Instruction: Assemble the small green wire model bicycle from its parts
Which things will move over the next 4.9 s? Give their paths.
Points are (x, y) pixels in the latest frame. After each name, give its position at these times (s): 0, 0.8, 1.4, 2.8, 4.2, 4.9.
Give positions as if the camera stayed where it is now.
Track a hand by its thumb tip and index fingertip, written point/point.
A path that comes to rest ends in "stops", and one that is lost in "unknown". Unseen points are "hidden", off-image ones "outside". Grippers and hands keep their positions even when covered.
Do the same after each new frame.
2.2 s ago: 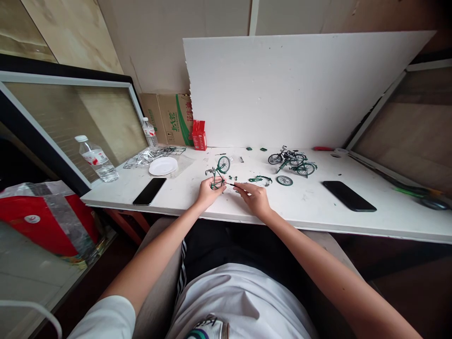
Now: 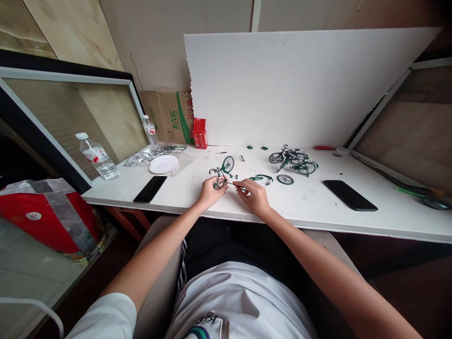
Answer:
partly assembled green model bicycle: (222, 173) (212, 172) (212, 172) (214, 171) (231, 180) (223, 177)
small black screwdriver: (237, 186) (244, 180) (258, 183) hidden hidden hidden
black miniature chain loop: hidden hidden (249, 195) (249, 192) (239, 190) (234, 188)
left hand: (230, 186)/(227, 178) (222, 180)/(219, 176) (221, 183)/(218, 176) (224, 184)/(222, 175) (243, 195)/(239, 186) (236, 187)/(231, 180)
right hand: (239, 186)/(233, 184) (243, 181)/(240, 180) (258, 184)/(256, 185) (251, 188)/(251, 191) (241, 186)/(241, 188) (233, 195)/(236, 200)

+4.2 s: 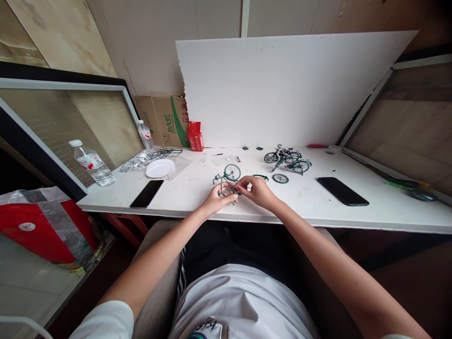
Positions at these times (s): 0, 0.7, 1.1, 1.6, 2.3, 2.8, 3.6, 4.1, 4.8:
partly assembled green model bicycle: (227, 181) (219, 178) (219, 178) (218, 178) (213, 172) (213, 169) (213, 170) (214, 170) (217, 173)
small black screwdriver: hidden hidden hidden hidden (253, 181) (238, 177) (237, 178) (237, 179) (236, 181)
black miniature chain loop: (235, 191) (230, 189) (230, 188) (228, 184) (224, 180) (223, 177) (223, 178) (223, 178) hidden
left hand: (239, 195)/(235, 187) (232, 188)/(227, 181) (233, 188)/(227, 181) (231, 187)/(226, 181) (228, 183)/(222, 177) (229, 180)/(222, 174) (227, 180)/(222, 175) (226, 180)/(222, 174) (229, 183)/(225, 177)
right hand: (237, 186)/(237, 188) (229, 196)/(232, 201) (230, 195)/(232, 199) (239, 182)/(241, 190) (252, 183)/(254, 185) (239, 177)/(240, 177) (238, 180)/(236, 179) (239, 182)/(235, 180) (235, 184)/(238, 183)

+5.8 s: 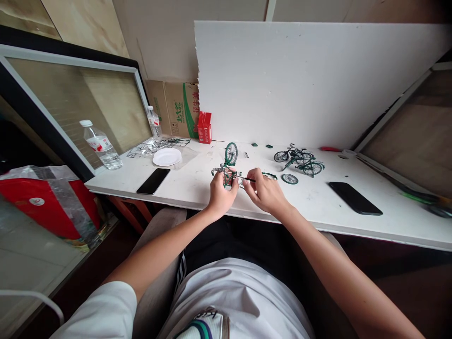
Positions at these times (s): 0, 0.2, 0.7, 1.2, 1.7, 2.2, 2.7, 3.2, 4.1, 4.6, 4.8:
partly assembled green model bicycle: (227, 167) (227, 167) (230, 171) (231, 168) (219, 166) (221, 171) (223, 171) (228, 172) (233, 176) stops
small black screwdriver: (246, 179) (245, 179) (247, 180) (248, 180) (264, 181) (272, 185) stops
black miniature chain loop: hidden hidden hidden hidden (229, 174) (228, 178) (230, 179) (234, 181) (237, 188) stops
left hand: (238, 178)/(235, 173) (237, 178)/(234, 172) (239, 182)/(236, 176) (239, 180)/(236, 173) (230, 170)/(227, 171) (230, 173)/(228, 177) (232, 174)/(230, 177) (236, 178)/(235, 179) (240, 181)/(239, 186) stops
right hand: (244, 182)/(248, 179) (246, 182)/(248, 182) (245, 181)/(249, 183) (247, 180)/(249, 182) (262, 180)/(265, 182) (274, 172)/(272, 175) (276, 181)/(269, 182) (251, 180)/(248, 178) (239, 186)/(239, 184) stops

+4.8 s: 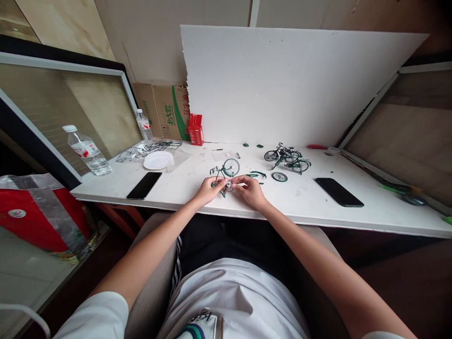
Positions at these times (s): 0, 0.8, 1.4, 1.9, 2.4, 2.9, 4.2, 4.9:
partly assembled green model bicycle: (224, 175) (224, 176) (223, 175) (221, 174) (220, 173) (221, 173) (210, 168) (211, 168)
black miniature chain loop: (229, 186) (229, 187) (227, 187) (226, 186) (225, 185) (225, 184) (218, 178) (218, 179)
left hand: (229, 180)/(231, 183) (228, 180)/(230, 182) (227, 180)/(228, 181) (228, 180)/(227, 181) (227, 179)/(227, 179) (226, 178)/(227, 178) (219, 173)/(220, 172) (219, 174)/(220, 173)
right hand: (231, 184)/(232, 183) (232, 184)/(231, 185) (232, 183)/(229, 183) (233, 185)/(228, 183) (231, 186)/(227, 181) (232, 186)/(228, 183) (247, 182)/(244, 174) (245, 185)/(246, 170)

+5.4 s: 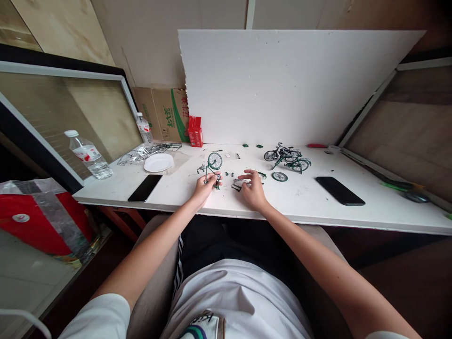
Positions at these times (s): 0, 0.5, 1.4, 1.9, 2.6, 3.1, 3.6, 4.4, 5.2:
green miniature chain guard: (251, 175) (251, 175) (254, 176) (234, 176) (225, 183) stops
left hand: (219, 175)/(220, 174) (219, 175)/(220, 174) (221, 175)/(222, 175) (221, 175)/(222, 174) (225, 177)/(227, 175) (226, 178)/(229, 176) (227, 179)/(229, 177) stops
right hand: (244, 185)/(245, 173) (250, 184)/(250, 169) (258, 175)/(256, 178) (237, 177)/(236, 177) (227, 184)/(227, 188) (226, 185)/(227, 191) (226, 185)/(228, 192) (233, 180)/(232, 184) (236, 175)/(232, 176)

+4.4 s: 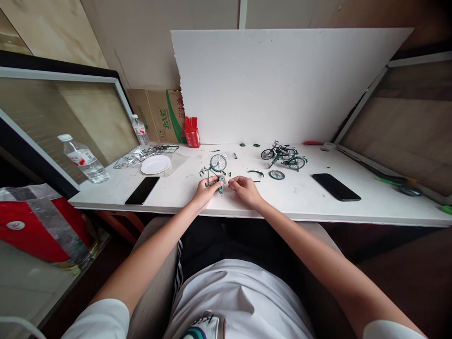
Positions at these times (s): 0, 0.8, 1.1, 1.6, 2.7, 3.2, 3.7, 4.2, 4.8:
tiny dark pedal crank: hidden (229, 173) (229, 172) (228, 172) (226, 181) (225, 181) (225, 180) hidden hidden
right hand: (230, 180)/(229, 184) (233, 174)/(229, 175) (233, 172)/(229, 174) (232, 172)/(228, 172) (227, 180)/(226, 180) (226, 180)/(226, 180) (226, 180)/(227, 180) (231, 175)/(229, 177) (253, 180)/(248, 181)

